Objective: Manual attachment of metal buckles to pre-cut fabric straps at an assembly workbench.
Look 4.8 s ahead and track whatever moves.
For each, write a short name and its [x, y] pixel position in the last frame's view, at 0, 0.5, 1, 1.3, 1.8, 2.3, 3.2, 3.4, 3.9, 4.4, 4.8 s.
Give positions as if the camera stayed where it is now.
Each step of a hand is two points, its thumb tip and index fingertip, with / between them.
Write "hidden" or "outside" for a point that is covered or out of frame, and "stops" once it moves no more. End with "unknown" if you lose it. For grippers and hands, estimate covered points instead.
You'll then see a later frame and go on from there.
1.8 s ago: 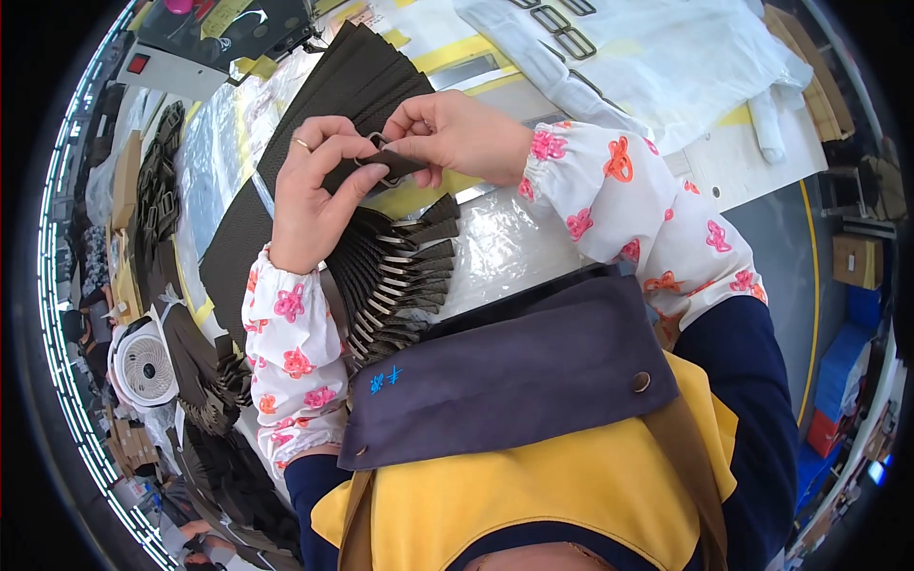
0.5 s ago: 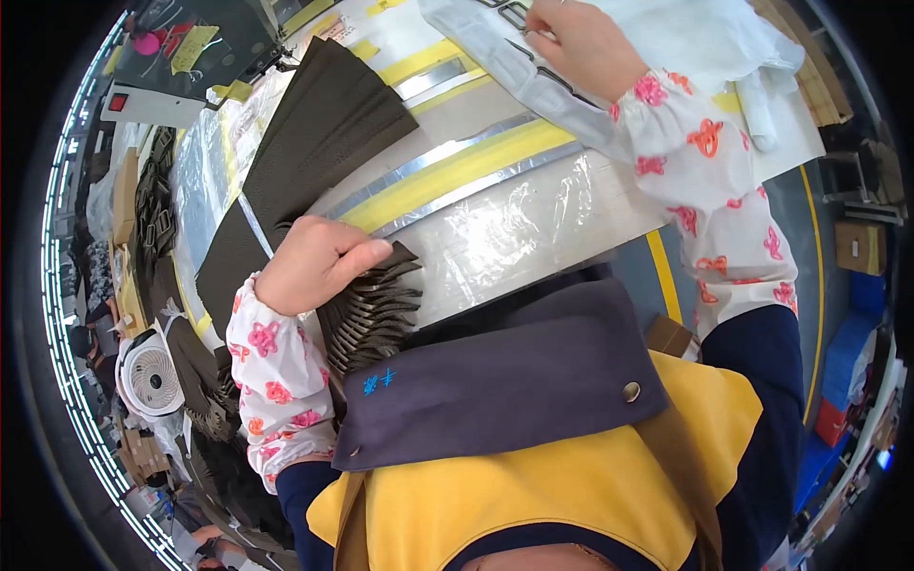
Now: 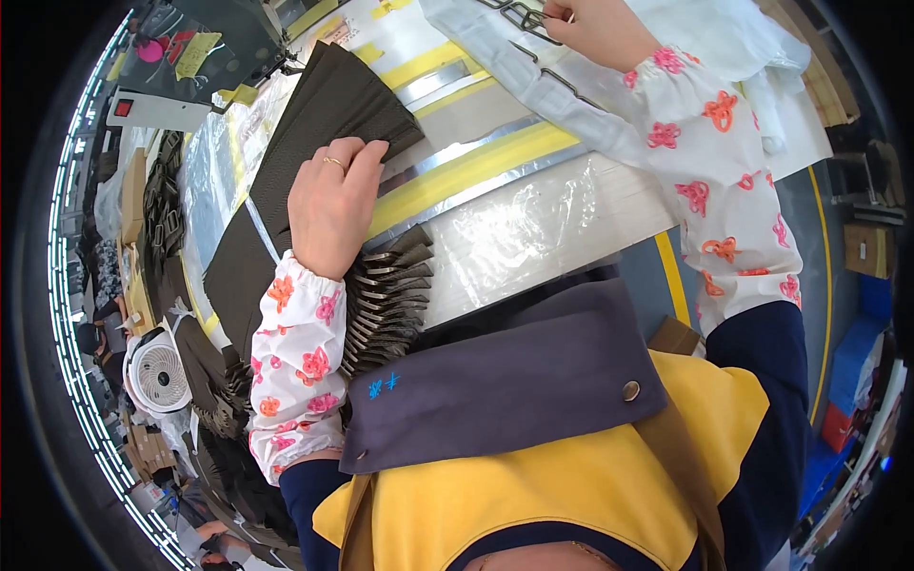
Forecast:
dark olive webbing strap: [388, 147] [390, 166] [379, 190] [365, 185] [351, 205] [334, 218] hidden hidden hidden hidden hidden
dark olive webbing strap: hidden hidden hidden hidden hidden hidden [398, 171] [405, 171] [390, 150] [393, 176] [387, 171]
metal slide buckle: [550, 17] [473, 87] [406, 186] [368, 182] [341, 186] [338, 203] hidden hidden hidden hidden hidden
metal slide buckle: hidden hidden hidden hidden hidden hidden [550, 67] [557, 48] [425, 117] [431, 125] [425, 130]
left hand: [370, 170]/[376, 144] [374, 173]/[379, 154] [362, 183]/[372, 172] [345, 180]/[355, 157] [335, 211]/[330, 207] [331, 204]/[323, 199] [382, 190]/[382, 167] [380, 196]/[385, 177] [362, 167]/[372, 145] [357, 200]/[373, 177] [359, 191]/[361, 174]
right hand: [547, 22]/[557, 22] [471, 85]/[472, 90] [411, 171]/[420, 167] [370, 167]/[371, 174] [359, 188]/[365, 186] [349, 204]/[358, 197] [563, 70]/[567, 65] [570, 49]/[573, 42] [433, 113]/[429, 109] [437, 121]/[438, 118] [434, 127]/[436, 124]

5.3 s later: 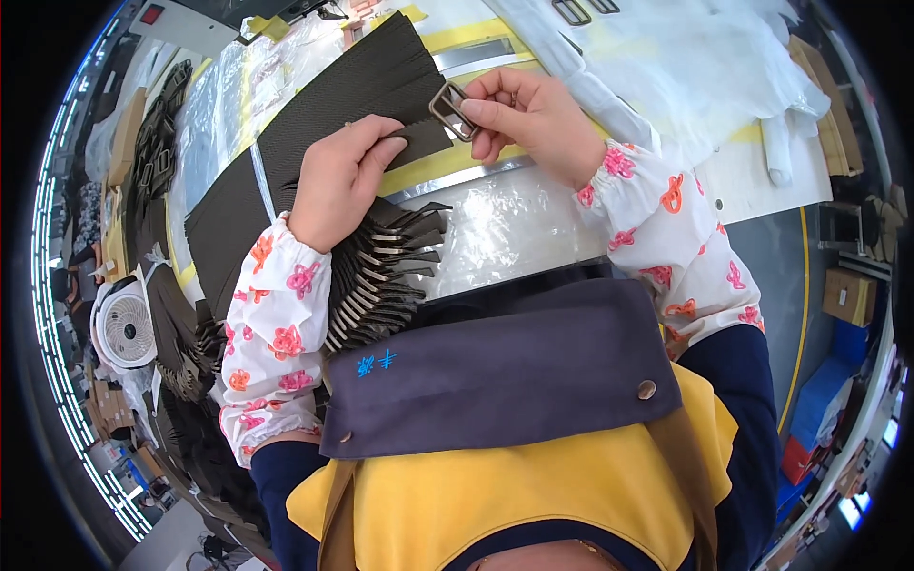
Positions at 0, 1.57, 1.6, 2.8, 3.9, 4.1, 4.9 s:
dark olive webbing strap: [414, 141] [351, 160] [351, 165] hidden hidden hidden hidden
dark olive webbing strap: hidden hidden hidden [430, 126] [408, 128] [403, 130] [397, 156]
metal slide buckle: [456, 111] [371, 154] [370, 159] hidden hidden hidden hidden
metal slide buckle: hidden hidden hidden [641, 69] [455, 114] [452, 111] [394, 132]
left hand: [395, 148]/[401, 131] [371, 162]/[359, 143] [373, 170]/[360, 147] [401, 149]/[407, 126] [386, 123]/[394, 120] [381, 125]/[390, 121] [378, 150]/[385, 134]
right hand: [464, 105]/[459, 105] [388, 169]/[396, 158] [389, 170]/[397, 161] [646, 74]/[647, 66] [477, 108]/[475, 97] [468, 108]/[468, 83] [399, 139]/[396, 127]

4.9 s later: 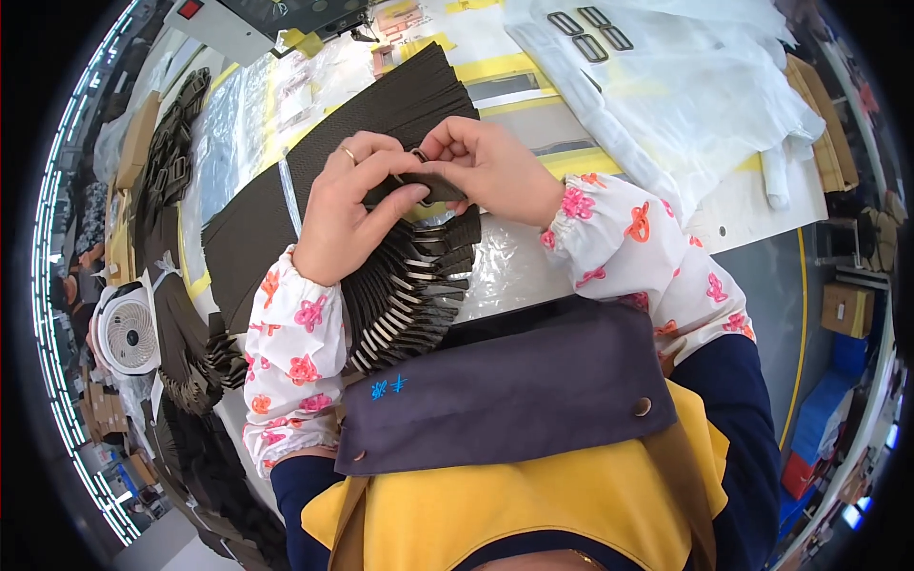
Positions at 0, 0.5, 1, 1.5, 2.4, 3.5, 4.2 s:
dark olive webbing strap: [421, 186] [379, 205] [395, 207] [426, 237] hidden hidden hidden
dark olive webbing strap: hidden hidden hidden hidden [453, 169] [361, 189] [363, 206]
metal slide buckle: [418, 163] [388, 191] [403, 199] hidden hidden hidden hidden
metal slide buckle: [590, 47] [590, 47] [590, 47] [585, 43] [521, 125] [356, 221] [369, 179]
left hand: [405, 179]/[412, 164] [367, 196]/[355, 196] [400, 222]/[390, 185] [422, 232]/[419, 217] [431, 172]/[432, 163] [351, 190]/[346, 184] [355, 200]/[347, 199]
right hand: [423, 169]/[419, 157] [396, 189]/[399, 191] [421, 196]/[423, 185] [579, 45]/[593, 37] [533, 120]/[518, 111] [414, 160]/[416, 160] [382, 187]/[384, 179]

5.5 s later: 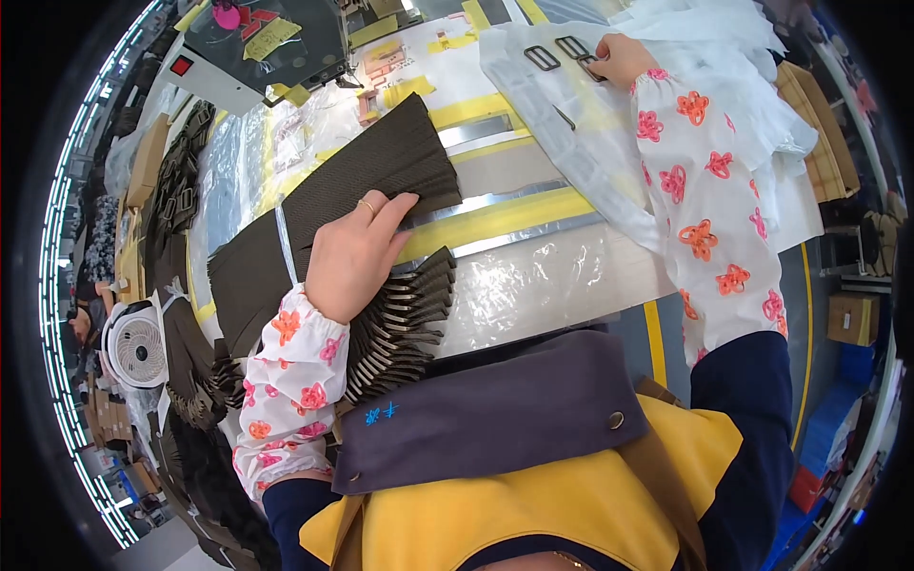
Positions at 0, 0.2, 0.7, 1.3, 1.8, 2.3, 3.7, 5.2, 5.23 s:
dark olive webbing strap: [426, 204] [433, 217] [423, 197] [396, 222] [380, 242] [366, 245] hidden hidden hidden
dark olive webbing strap: hidden hidden hidden hidden hidden hidden [427, 196] [378, 197] [377, 197]
metal slide buckle: [593, 67] [590, 69] [588, 53] [377, 224] [360, 223] [362, 238] hidden hidden hidden
metal slide buckle: [541, 59] [541, 59] [541, 59] [541, 59] [541, 59] [541, 59] [538, 57] [411, 159] [409, 166]
left hand: [403, 235]/[410, 204] [402, 230]/[409, 212] [397, 203]/[401, 191] [371, 209]/[383, 196] [365, 242]/[358, 237] [356, 236]/[342, 231] [405, 223]/[411, 198] [358, 203]/[362, 193] [357, 202]/[362, 193]
right hand: [589, 63]/[602, 54] [589, 69]/[602, 62] [579, 56]/[585, 50] [408, 203]/[406, 202] [387, 220]/[393, 216] [383, 233]/[391, 227] [536, 56]/[548, 50] [409, 163]/[404, 167] [411, 162]/[404, 167]

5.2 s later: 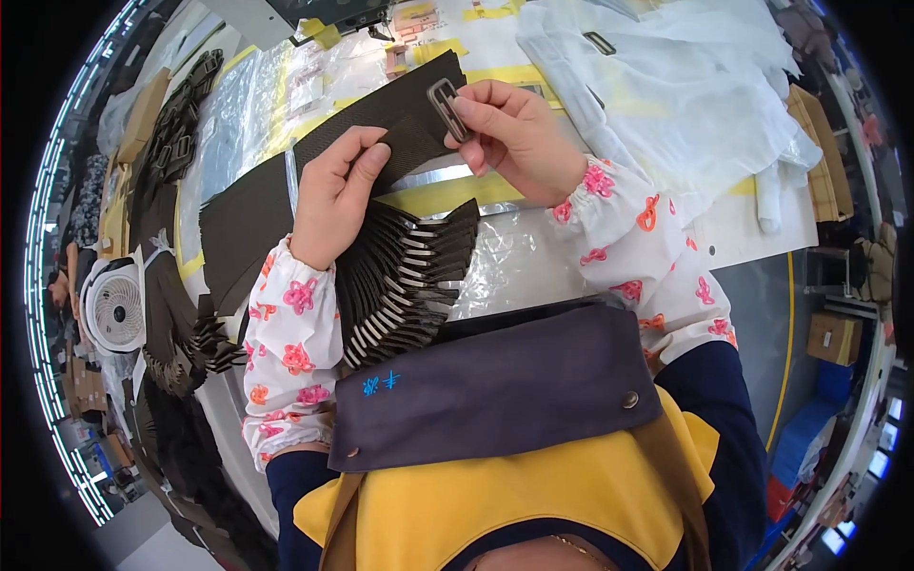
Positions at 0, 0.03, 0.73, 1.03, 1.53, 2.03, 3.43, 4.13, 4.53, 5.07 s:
dark olive webbing strap: [406, 146] [405, 146] [407, 187] [380, 196] [392, 187] [437, 220] hidden hidden hidden hidden
dark olive webbing strap: hidden hidden hidden hidden hidden hidden [444, 154] [439, 175] [387, 190] [450, 200]
metal slide buckle: [450, 110] [446, 116] [394, 161] [383, 176] [411, 174] hidden hidden hidden hidden hidden
metal slide buckle: [600, 43] [600, 43] [600, 43] [600, 43] [600, 43] [600, 43] [490, 133] [424, 164] [393, 171] [466, 201]
left hand: [384, 149]/[388, 141] [384, 148]/[389, 140] [386, 184]/[385, 174] [375, 179]/[364, 179] [393, 174]/[382, 167] [414, 229]/[407, 218] [417, 153]/[421, 142] [415, 178]/[418, 158] [381, 179]/[372, 176] [439, 213]/[415, 203]
right hand: [451, 112]/[442, 116] [453, 111]/[443, 116] [403, 165]/[409, 161] [394, 185]/[401, 182] [415, 187]/[422, 176] [535, 90]/[541, 83] [499, 127]/[490, 126] [425, 157]/[426, 156] [399, 179]/[407, 176] [481, 186]/[488, 170]

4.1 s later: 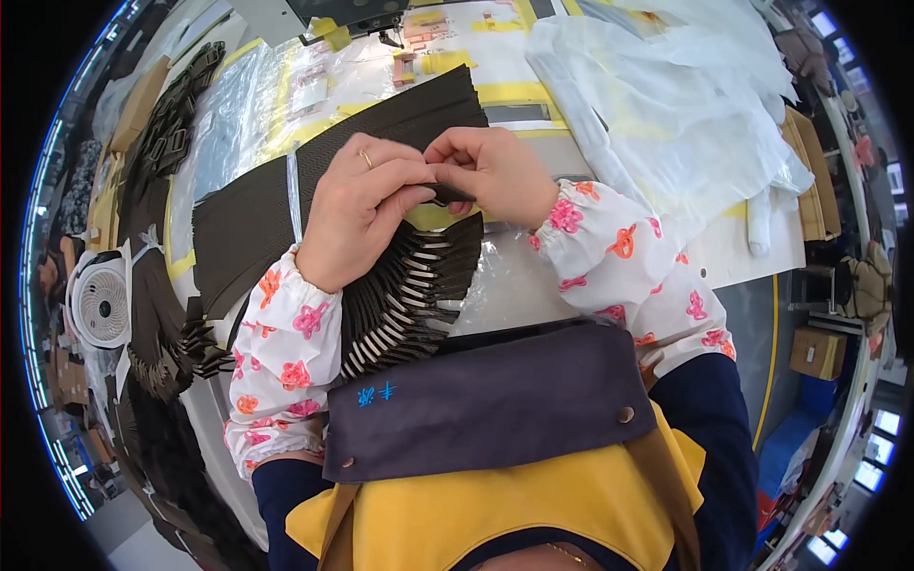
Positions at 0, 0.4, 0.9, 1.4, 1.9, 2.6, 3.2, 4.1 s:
dark olive webbing strap: [443, 190] [389, 202] [451, 215] hidden hidden hidden hidden hidden
dark olive webbing strap: hidden hidden hidden hidden hidden hidden [461, 160] [432, 171]
metal slide buckle: [430, 178] [398, 183] [466, 218] hidden hidden hidden hidden hidden
metal slide buckle: hidden hidden hidden hidden [597, 169] [639, 158] [638, 150] [449, 161]
thin white wrapping sheet: [668, 114] [668, 114] [668, 114] [661, 122] [704, 103] stops
left hand: [420, 191]/[425, 172] [384, 190]/[375, 186] [441, 228]/[417, 216] [590, 138]/[624, 125] [547, 146]/[568, 138] [476, 134]/[497, 114] [433, 190]/[445, 170] [408, 160]/[410, 156]
right hand: [429, 170]/[430, 169] [401, 191]/[409, 188] [484, 203]/[491, 187] [654, 79]/[675, 55] [700, 51]/[702, 47] [631, 154]/[638, 140] [649, 149]/[648, 139] [455, 152]/[450, 148]

